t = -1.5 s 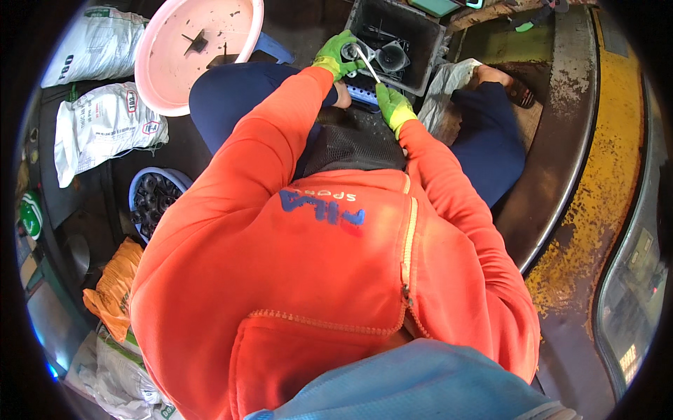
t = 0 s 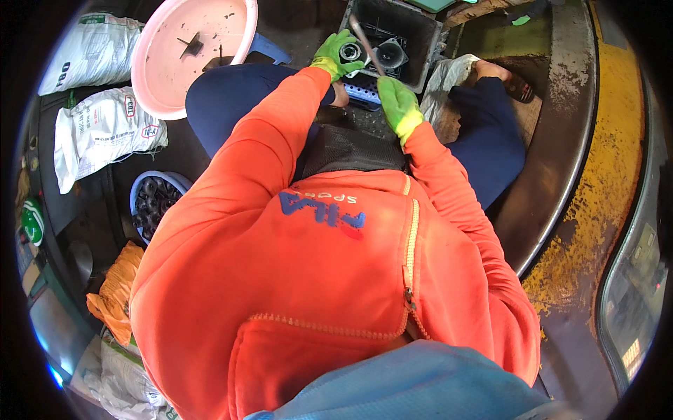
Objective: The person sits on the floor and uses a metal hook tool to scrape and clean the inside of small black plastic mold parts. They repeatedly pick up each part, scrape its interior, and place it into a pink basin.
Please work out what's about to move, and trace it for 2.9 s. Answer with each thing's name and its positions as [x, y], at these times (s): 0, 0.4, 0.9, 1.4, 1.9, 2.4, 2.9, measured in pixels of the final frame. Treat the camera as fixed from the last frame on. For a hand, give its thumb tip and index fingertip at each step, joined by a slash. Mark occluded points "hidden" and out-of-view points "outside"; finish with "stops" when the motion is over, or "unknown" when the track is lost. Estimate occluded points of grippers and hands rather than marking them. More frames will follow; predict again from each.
metal hook tool: [369, 50] [399, 44] [364, 75] [480, 72] [480, 63] [463, 58] [441, 35]
black plastic mold part: [352, 51] [353, 53] [353, 55] outside outside stops
black plastic mold part: [390, 55] [390, 55] [390, 55] [390, 55] [390, 55] [395, 47] [401, 36]
left hand: [359, 68]/[355, 40] [358, 69]/[353, 39] [356, 71]/[352, 43] outside [395, 33]/[390, 31] [391, 47]/[389, 45] [399, 58]/[387, 29]
right hand: [382, 85]/[378, 89] [387, 83]/[379, 94] [373, 89]/[375, 105] [473, 98]/[462, 97] [473, 93]/[463, 92] [452, 81]/[443, 85] [416, 46]/[421, 46]

